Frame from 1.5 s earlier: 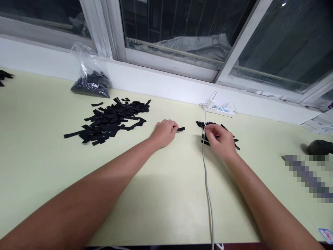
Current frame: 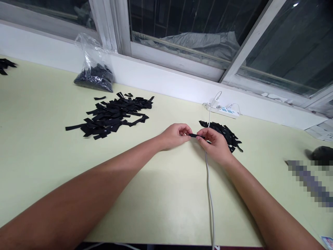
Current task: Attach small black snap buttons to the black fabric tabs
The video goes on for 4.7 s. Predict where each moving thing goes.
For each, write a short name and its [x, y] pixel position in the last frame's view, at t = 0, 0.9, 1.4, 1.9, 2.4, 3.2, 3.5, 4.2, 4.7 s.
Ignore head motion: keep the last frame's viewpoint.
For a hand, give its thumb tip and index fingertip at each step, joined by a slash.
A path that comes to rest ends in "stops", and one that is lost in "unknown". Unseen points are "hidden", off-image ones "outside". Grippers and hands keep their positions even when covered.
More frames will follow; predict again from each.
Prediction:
black fabric tab: [193, 135] [193, 137] [193, 140] [192, 140] [192, 140] [188, 128] [188, 127] [189, 132] [193, 140]
small black snap button: hidden hidden hidden hidden hidden [196, 181] [197, 181] [197, 137] hidden
left hand: [191, 138]/[192, 136] [194, 139]/[193, 139] [192, 142]/[194, 144] [190, 142]/[192, 146] [189, 141]/[192, 144] [187, 128]/[187, 130] [187, 126]/[187, 128] [187, 130]/[190, 129] [193, 140]/[194, 138]
right hand: [198, 138]/[198, 136] [199, 140]/[194, 137] [196, 143]/[191, 140] [194, 142]/[189, 142] [196, 142]/[189, 140] [195, 147]/[196, 150] [201, 189]/[201, 184] [199, 139]/[198, 139] [197, 139]/[195, 139]

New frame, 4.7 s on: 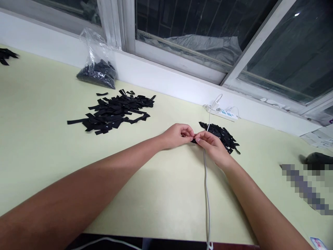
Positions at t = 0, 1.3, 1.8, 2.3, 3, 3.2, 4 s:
black fabric tab: [193, 140] [192, 138] [199, 153] [197, 140] [195, 137] stops
right hand: [197, 139]/[195, 139] [196, 139]/[194, 139] [205, 153]/[203, 154] [196, 142]/[194, 142] [326, 194]/[325, 196] unknown

